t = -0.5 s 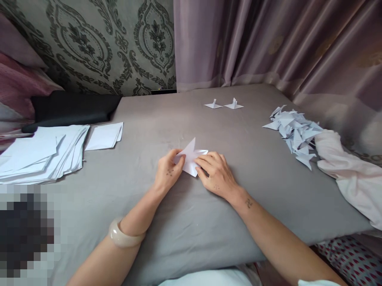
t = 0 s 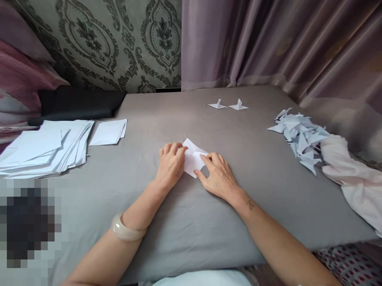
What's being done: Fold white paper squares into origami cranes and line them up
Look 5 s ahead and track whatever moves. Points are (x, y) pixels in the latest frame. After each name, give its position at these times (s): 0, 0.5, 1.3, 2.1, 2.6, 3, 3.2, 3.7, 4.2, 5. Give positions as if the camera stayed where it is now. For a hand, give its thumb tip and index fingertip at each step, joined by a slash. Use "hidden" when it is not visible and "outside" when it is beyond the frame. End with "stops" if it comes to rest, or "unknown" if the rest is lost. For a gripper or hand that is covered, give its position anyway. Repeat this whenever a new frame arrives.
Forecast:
partly folded white paper: (193, 157) (190, 153) (189, 152) (188, 151) (188, 151) (189, 151) (189, 151) (188, 150) (189, 151) (200, 148)
left hand: (185, 157)/(188, 151) (194, 168)/(196, 167) (194, 162)/(193, 167) (193, 161)/(192, 163) (193, 161)/(192, 163) (192, 161)/(192, 163) (193, 161)/(192, 163) (192, 160)/(192, 162) (185, 162)/(185, 155) (185, 160)/(194, 160)
right hand: (198, 171)/(198, 157) (209, 164)/(201, 158) (207, 163)/(203, 164) (205, 161)/(205, 163) (207, 160)/(208, 162) (215, 157)/(213, 158) (214, 160)/(210, 157) (203, 166)/(193, 164) (198, 172)/(192, 163) (206, 163)/(200, 162)

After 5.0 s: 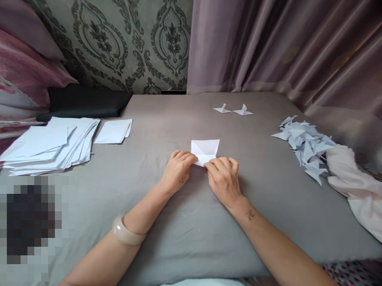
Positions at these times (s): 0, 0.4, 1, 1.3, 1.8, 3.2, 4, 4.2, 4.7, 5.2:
left hand: (188, 163)/(197, 163) (192, 172)/(197, 172) (196, 167)/(196, 171) (195, 166)/(195, 168) (194, 166)/(194, 168) (190, 162)/(198, 162) (199, 172)/(207, 171) (200, 172)/(207, 169) stops
right hand: (210, 167)/(203, 166) (208, 170)/(204, 169) (208, 162)/(209, 168) (206, 161)/(209, 166) (205, 160)/(208, 164) (207, 161)/(206, 163) (222, 165)/(217, 162) (218, 167)/(214, 160) (219, 167)/(220, 153) (214, 164)/(213, 161)

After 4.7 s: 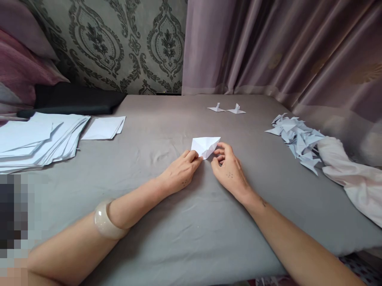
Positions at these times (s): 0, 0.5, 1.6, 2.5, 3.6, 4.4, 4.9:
partly folded white paper: (205, 147) (204, 147) (200, 147) (197, 148) (195, 149) stops
left hand: (195, 166)/(204, 162) (196, 166)/(204, 161) (194, 172)/(198, 169) (195, 159)/(191, 165) (196, 159)/(192, 167) (194, 164)/(191, 171) (191, 162)/(190, 165)
right hand: (216, 160)/(216, 145) (212, 156)/(210, 154) (215, 165)/(204, 155) (215, 165)/(202, 161) (214, 165)/(201, 158) (213, 168)/(200, 165) (215, 170)/(198, 165)

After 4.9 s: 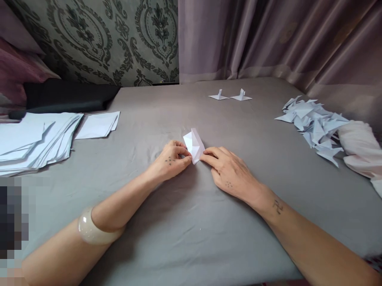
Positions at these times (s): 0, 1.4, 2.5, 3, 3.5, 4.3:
left hand: (191, 158)/(191, 162) (181, 158)/(197, 151) (194, 161)/(195, 163) (198, 161)/(194, 165) (187, 169)/(189, 173) (194, 155)/(189, 161)
right hand: (219, 166)/(199, 161) (211, 148)/(212, 145) (219, 161)/(207, 158) (208, 160)/(206, 160) (209, 161)/(207, 162) (210, 158)/(208, 163)

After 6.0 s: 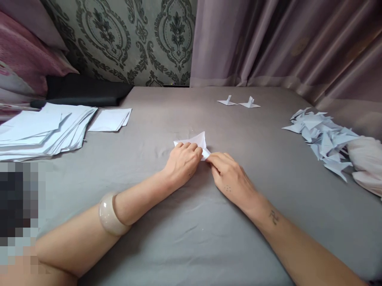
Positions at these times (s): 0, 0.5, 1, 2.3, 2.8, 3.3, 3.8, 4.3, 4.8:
partly folded white paper: (196, 145) (198, 144) (198, 145) (207, 146) (212, 148) (209, 147) (206, 147) (204, 148) (203, 148)
left hand: (201, 154)/(196, 159) (198, 153)/(198, 155) (198, 153)/(197, 153) (199, 157)/(201, 161) (206, 168)/(201, 167) (197, 161)/(196, 167) (195, 159)/(196, 165) (198, 160)/(196, 163) (192, 160)/(194, 159)
right hand: (216, 164)/(205, 164) (202, 170)/(201, 158) (207, 172)/(209, 167) (213, 163)/(212, 155) (215, 165)/(213, 166) (212, 159)/(213, 164) (212, 158)/(216, 163) (213, 157)/(213, 158) (212, 156)/(212, 156)

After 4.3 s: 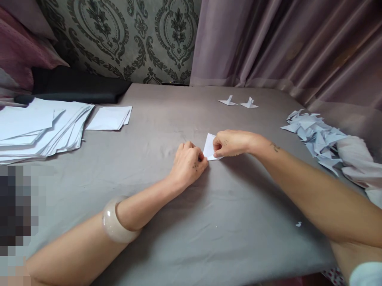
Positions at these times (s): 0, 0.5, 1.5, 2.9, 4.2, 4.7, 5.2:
partly folded white paper: (211, 147) (209, 147) (212, 146) (223, 148) (217, 148) stops
left hand: (205, 160)/(203, 162) (198, 160)/(201, 159) (209, 159)/(217, 164) (211, 167)/(219, 162) (216, 172)/(220, 164) (211, 165)/(214, 164) (210, 157)/(207, 155)
right hand: (220, 156)/(220, 157) (219, 155)/(219, 155) (220, 157)/(219, 157) (236, 160)/(229, 159) (231, 168)/(218, 157) (227, 170)/(219, 165) (223, 170)/(217, 166)

